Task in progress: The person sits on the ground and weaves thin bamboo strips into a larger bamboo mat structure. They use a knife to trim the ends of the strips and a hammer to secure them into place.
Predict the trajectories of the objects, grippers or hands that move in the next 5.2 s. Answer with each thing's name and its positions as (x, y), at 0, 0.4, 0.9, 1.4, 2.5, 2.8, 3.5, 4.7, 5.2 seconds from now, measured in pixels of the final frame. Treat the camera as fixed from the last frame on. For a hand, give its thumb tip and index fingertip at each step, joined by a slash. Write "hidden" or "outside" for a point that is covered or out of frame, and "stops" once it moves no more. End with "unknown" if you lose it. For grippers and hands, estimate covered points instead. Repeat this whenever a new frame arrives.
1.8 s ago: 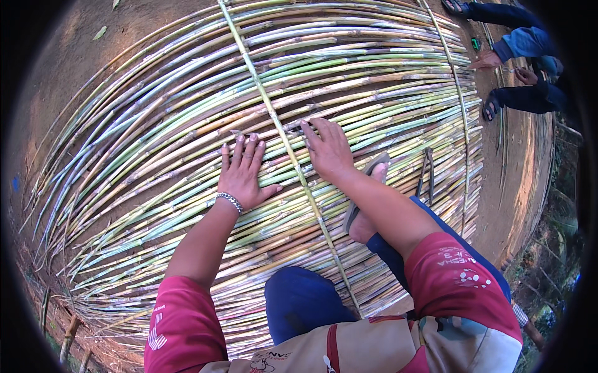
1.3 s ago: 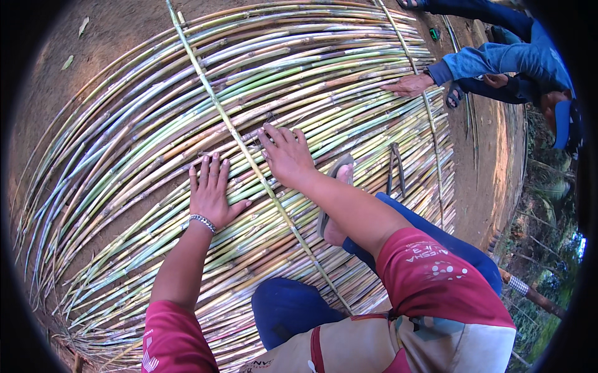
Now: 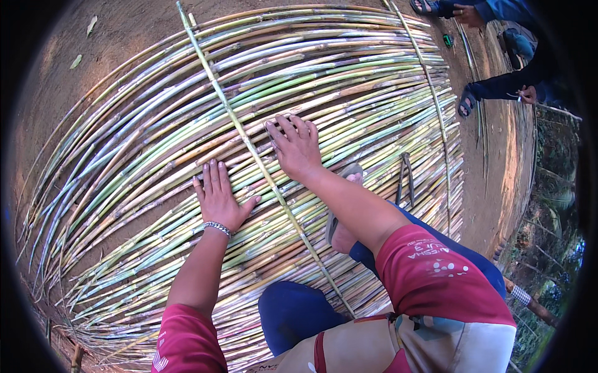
left hand: (257, 197)/(218, 163) (258, 195)/(219, 161) (259, 197)/(223, 164) (253, 173)/(210, 143) (252, 180)/(213, 142) (252, 184)/(211, 146) (251, 181)/(213, 146) (251, 176)/(209, 148) (250, 176)/(207, 147)
right hand: (275, 148)/(267, 124) (273, 140)/(265, 121) (281, 146)/(270, 124) (274, 139)/(269, 118) (260, 144)/(255, 119) unknown

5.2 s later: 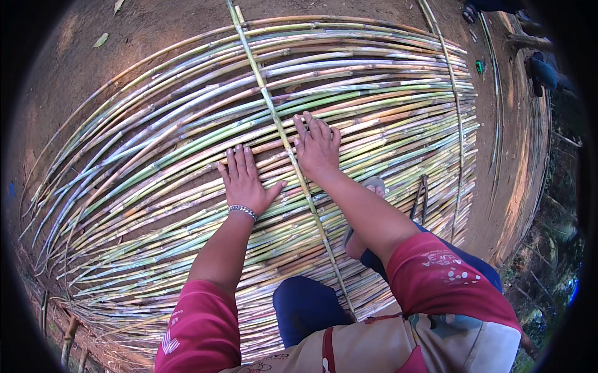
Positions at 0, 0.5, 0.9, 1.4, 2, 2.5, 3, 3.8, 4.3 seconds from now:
thin metal tie wire: hidden hidden hidden (337, 168) (377, 142) (411, 155) (398, 147) (340, 79) (337, 139)
right hand: (298, 141)/(298, 118) (299, 146)/(297, 122) (301, 144)/(300, 120) (331, 136)/(325, 135) (378, 79)/(362, 82) (380, 99)/(371, 113) (407, 156)/(402, 159) (308, 116)/(302, 100) (281, 116)/(285, 102)

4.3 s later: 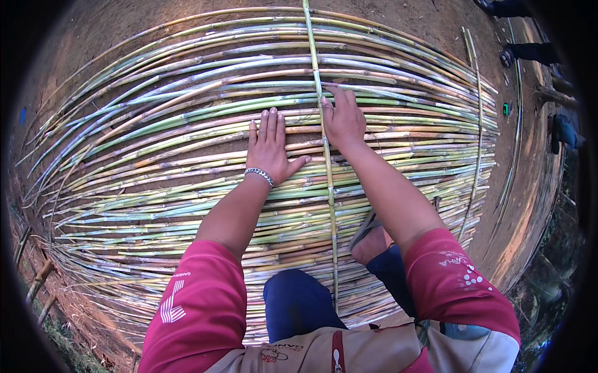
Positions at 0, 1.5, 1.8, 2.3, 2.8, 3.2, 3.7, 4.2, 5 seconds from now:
long green bamboo crosspiece: (327, 154) (328, 149) (329, 149) (328, 142) (330, 146) (329, 141) (328, 135) stops
right hand: (325, 103)/(332, 90) (316, 116)/(326, 89) (317, 118)/(326, 91) (319, 114)/(329, 89) (322, 106)/(333, 83) (321, 105)/(331, 83) (405, 33)/(404, 38) (468, 58)/(466, 59) (529, 93)/(527, 96)

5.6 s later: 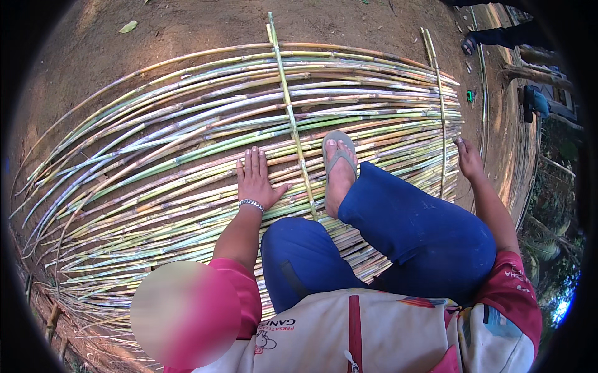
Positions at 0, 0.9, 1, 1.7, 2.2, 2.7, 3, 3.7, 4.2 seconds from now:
thin metal tie wire: hidden hidden hidden (364, 149) (361, 160) (329, 141) (332, 140) (331, 149) (359, 186)
left hand: (288, 184)/(257, 152) (290, 181)/(261, 149) (290, 183)/(260, 151) (315, 162)/(308, 157) (322, 201)/(329, 205) (286, 142)/(302, 147) (311, 135)/(325, 143) (315, 158)/(310, 161) (355, 208)/(363, 197)
right hand: (456, 139)/(457, 140) (428, 137)/(424, 142) (427, 134)/(421, 142) (373, 150)/(373, 137) (368, 152)/(361, 133) (361, 151)/(352, 130) (346, 147)/(335, 129) (353, 142)/(350, 142) (361, 182)/(360, 182)

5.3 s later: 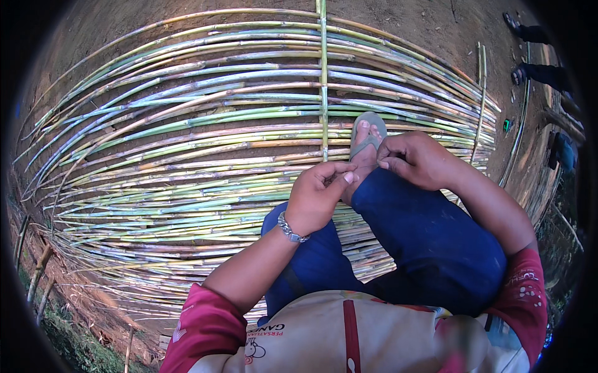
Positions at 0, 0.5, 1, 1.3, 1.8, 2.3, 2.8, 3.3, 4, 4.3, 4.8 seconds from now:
thin metal tie wire: (367, 167) (377, 152) (373, 152) (378, 159) (381, 201) (367, 188) (374, 165) (365, 174) (361, 167) (360, 191) (353, 139)
left hand: (350, 176)/(354, 168) (364, 172)/(372, 170) (372, 164)/(366, 155) (379, 171)/(370, 152) (376, 210)/(374, 203) (362, 195)/(361, 186) (375, 174)/(374, 166) (355, 180)/(356, 174) (353, 171)/(359, 176) (353, 193)/(357, 197) (308, 140)/(306, 128)
right hand: (385, 166)/(385, 162) (389, 144)/(385, 136) (381, 150)/(379, 154) (381, 158)/(378, 165) (383, 205)/(381, 216) (376, 197)/(377, 201) (374, 158)/(372, 169) (370, 172)/(371, 187) (373, 169)/(366, 162) (371, 189)/(366, 185) (357, 134)/(358, 135)

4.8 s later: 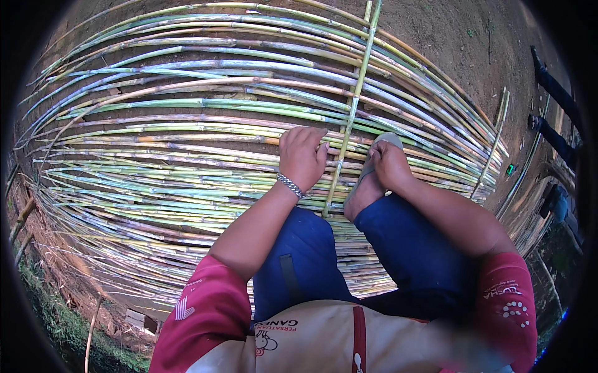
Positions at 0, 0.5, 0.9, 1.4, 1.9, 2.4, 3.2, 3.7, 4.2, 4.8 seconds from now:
thin metal tie wire: (368, 155) (357, 139) (359, 139) (359, 138) (356, 139) hidden hidden hidden hidden hidden
left hand: (326, 147)/(326, 134) (331, 141)/(331, 127) (333, 140)/(333, 125) (334, 141)/(333, 125) (333, 142)/(334, 126) (328, 126)/(328, 127) (328, 129)/(331, 127) (345, 130)/(347, 123) (387, 26)/(360, 17) (376, 22)/(361, 20)
right hand: (373, 151)/(374, 152) (360, 134)/(361, 136) (362, 134)/(363, 135) (363, 134)/(365, 136) (359, 136)/(360, 136) (361, 130)/(363, 137) (363, 131)/(364, 138) (358, 133)/(359, 140) (352, 134)/(351, 140) (349, 135)/(349, 137)

